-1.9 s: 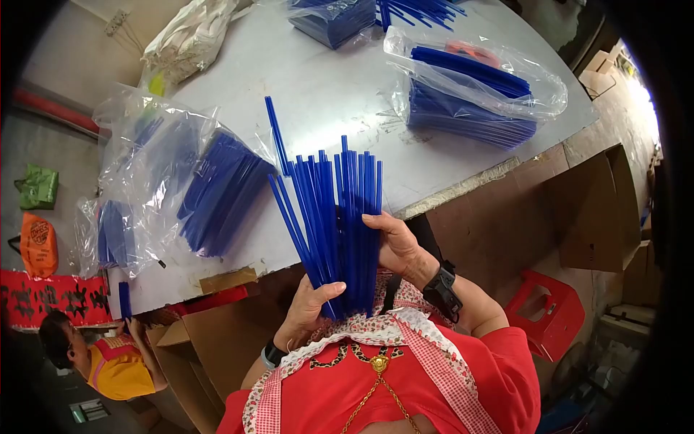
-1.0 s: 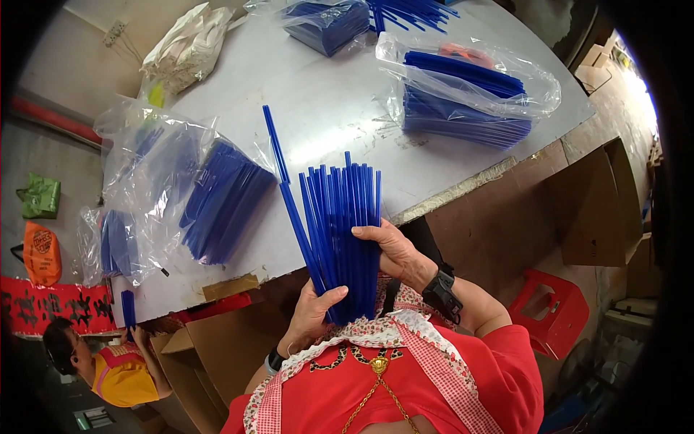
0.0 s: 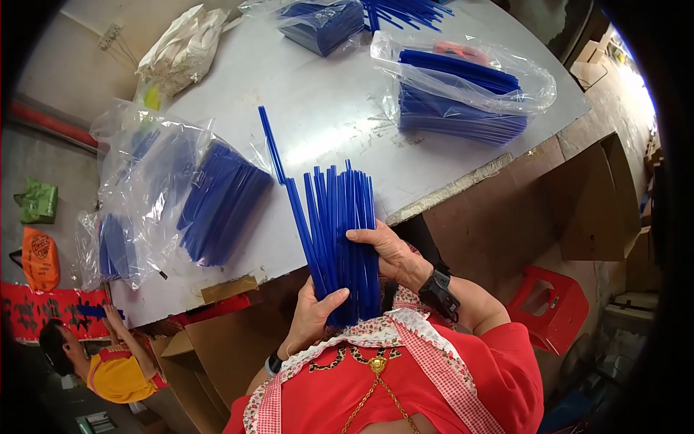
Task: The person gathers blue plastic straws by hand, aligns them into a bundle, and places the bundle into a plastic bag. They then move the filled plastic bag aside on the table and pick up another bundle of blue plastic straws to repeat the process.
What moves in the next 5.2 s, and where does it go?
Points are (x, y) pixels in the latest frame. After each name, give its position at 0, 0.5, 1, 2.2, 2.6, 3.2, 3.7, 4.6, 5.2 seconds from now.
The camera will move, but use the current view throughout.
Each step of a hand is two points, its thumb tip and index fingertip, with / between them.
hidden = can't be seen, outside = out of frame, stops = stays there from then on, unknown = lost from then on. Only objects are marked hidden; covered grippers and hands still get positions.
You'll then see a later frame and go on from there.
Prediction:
bundle of blue plastic straws: (340, 246) (340, 249) (341, 251) (334, 228) (310, 216) (344, 226) (339, 236) (335, 243) (339, 243)
left hand: (347, 288)/(342, 266) (341, 287)/(339, 266) (334, 287)/(334, 264) (359, 282)/(354, 259) (331, 272)/(335, 252) (281, 248)/(310, 219) (364, 278)/(363, 262) (344, 280)/(346, 261) (343, 276)/(342, 259)
right hand: (347, 234)/(338, 217) (353, 223)/(338, 215) (366, 210)/(337, 214) (346, 214)/(342, 188) (336, 216)/(340, 179) (328, 257)/(315, 234) (344, 231)/(336, 209) (364, 223)/(337, 216) (370, 220)/(342, 213)

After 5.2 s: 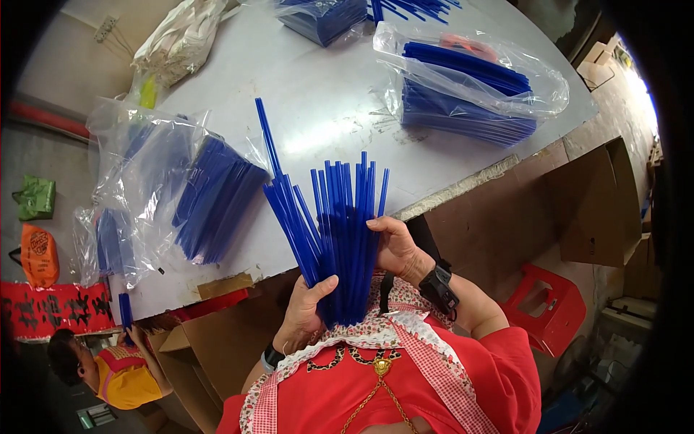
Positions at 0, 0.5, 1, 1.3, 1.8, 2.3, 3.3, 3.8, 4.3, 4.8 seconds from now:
bundle of blue plastic straws: (336, 244) (339, 244) (339, 244) (345, 245) (347, 245) (346, 246) (347, 246) (343, 237) (336, 220) (318, 241)
left hand: (339, 279)/(339, 260) (337, 278)/(335, 261) (339, 277)/(339, 260) (331, 271)/(333, 254) (338, 275)/(335, 255) (337, 273)/(337, 256) (331, 272)/(336, 257) (357, 287)/(364, 262) (352, 263)/(332, 234) (335, 285)/(343, 262)
right hand: (369, 222)/(339, 212) (373, 224)/(336, 208) (373, 224)/(337, 209) (375, 224)/(339, 207) (374, 226)/(336, 210) (374, 224)/(338, 210) (369, 227)/(341, 217) (347, 229)/(312, 205) (321, 214)/(328, 192) (331, 238)/(323, 208)

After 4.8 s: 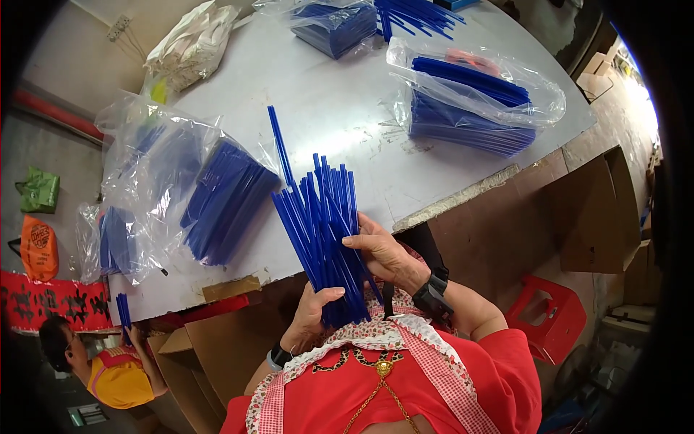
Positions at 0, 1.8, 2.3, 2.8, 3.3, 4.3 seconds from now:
bundle of blue plastic straws: (329, 244) outside (459, 74) hidden hidden hidden
bundle of blue plastic straws: hidden hidden hidden hidden (228, 177) (325, 226)
left hand: (344, 286)/(352, 265) (365, 214)/(369, 196) (158, 202)/(156, 190) (179, 188)/(178, 184) (215, 207)/(214, 194) (346, 277)/(347, 245)
right hand: (343, 240)/(334, 212) (441, 44)/outside (484, 98)/(466, 60) (488, 121)/(472, 84) (475, 174)/(461, 141) (350, 244)/(327, 214)

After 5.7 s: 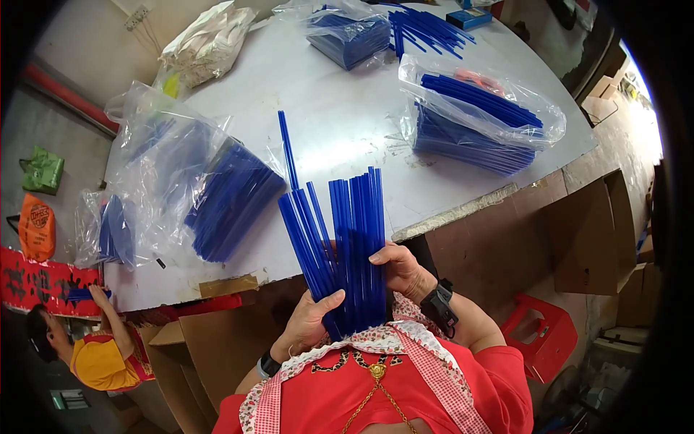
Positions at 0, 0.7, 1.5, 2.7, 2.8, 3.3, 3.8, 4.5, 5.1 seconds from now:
bundle of blue plastic straws: (345, 256) (342, 255) (326, 243) (320, 255) (311, 257) (295, 264) (323, 254) (333, 257) (340, 251)
single blue plastic straw: hidden hidden hidden (331, 245) (335, 247) (301, 146) stops
left hand: (344, 291)/(348, 276) (335, 292)/(342, 274) (351, 279)/(341, 254) (342, 290)/(336, 265) (336, 289)/(331, 266) (325, 296)/(320, 276) (343, 289)/(344, 267) (334, 291)/(337, 269) (335, 280)/(333, 251)
right hand: (371, 260)/(338, 234) (375, 259)/(346, 235) (341, 257)/(325, 233) (330, 264)/(321, 236) (330, 250)/(326, 220) (312, 149)/(326, 131) (368, 205)/(332, 212) (361, 245)/(339, 220) (368, 243)/(343, 211)

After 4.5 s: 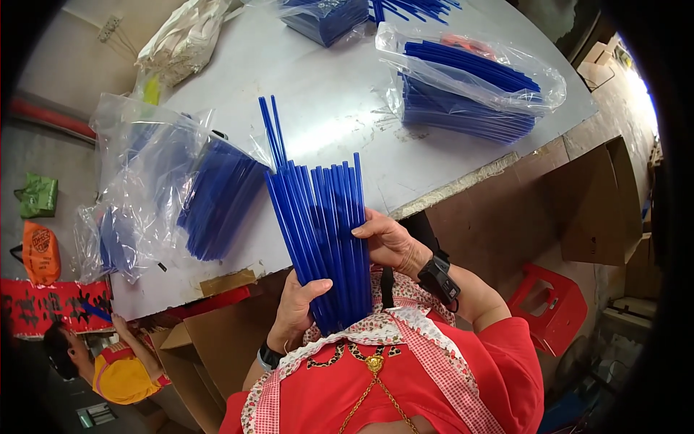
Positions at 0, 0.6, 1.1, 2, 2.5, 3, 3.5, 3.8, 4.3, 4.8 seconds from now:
bundle of blue plastic straws: (325, 245) (332, 238) (331, 236) (328, 234) (323, 233) (328, 230) (327, 227) (328, 226) (328, 227) (320, 235)
left hand: (329, 281)/(331, 256) (328, 270)/(325, 239) (330, 265)/(329, 240) (341, 281)/(340, 254) (327, 276)/(324, 248) (319, 274)/(320, 241) (330, 270)/(314, 239) (330, 270)/(312, 239) (322, 264)/(314, 241) (350, 275)/(344, 245)
right hand: (353, 231)/(329, 205) (360, 229)/(331, 196) (356, 228)/(335, 201) (349, 196)/(319, 196) (364, 182)/(321, 190) (369, 177)/(324, 180) (371, 174)/(323, 179) (370, 176)/(323, 181) (370, 177)/(323, 181) (327, 204)/(324, 185)

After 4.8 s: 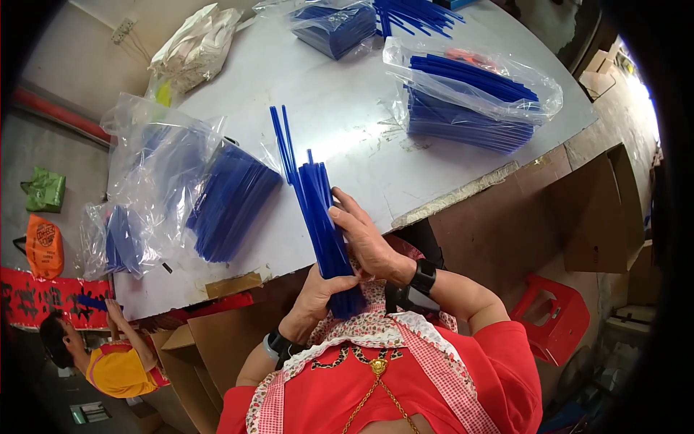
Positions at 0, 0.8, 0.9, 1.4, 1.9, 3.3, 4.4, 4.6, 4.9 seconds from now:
bundle of blue plastic straws: (327, 239) (325, 233) (323, 239) (322, 249) (326, 252) (344, 249) (465, 70) (465, 75) (476, 75)
left hand: (356, 277)/(350, 249) (335, 277)/(346, 253) (352, 288)/(354, 265) (342, 288)/(347, 272) (340, 289)/(342, 272) (353, 302)/(355, 279) (358, 201)/(364, 186) (362, 168)/(366, 153) (377, 69)/(370, 68)
right hand: (335, 208)/(332, 192) (314, 255)/(303, 236) (315, 252)/(306, 228) (336, 241)/(317, 218) (354, 239)/(327, 209) (356, 241)/(327, 217) (464, 79)/(455, 48) (462, 83)/(456, 46) (538, 70)/(546, 54)

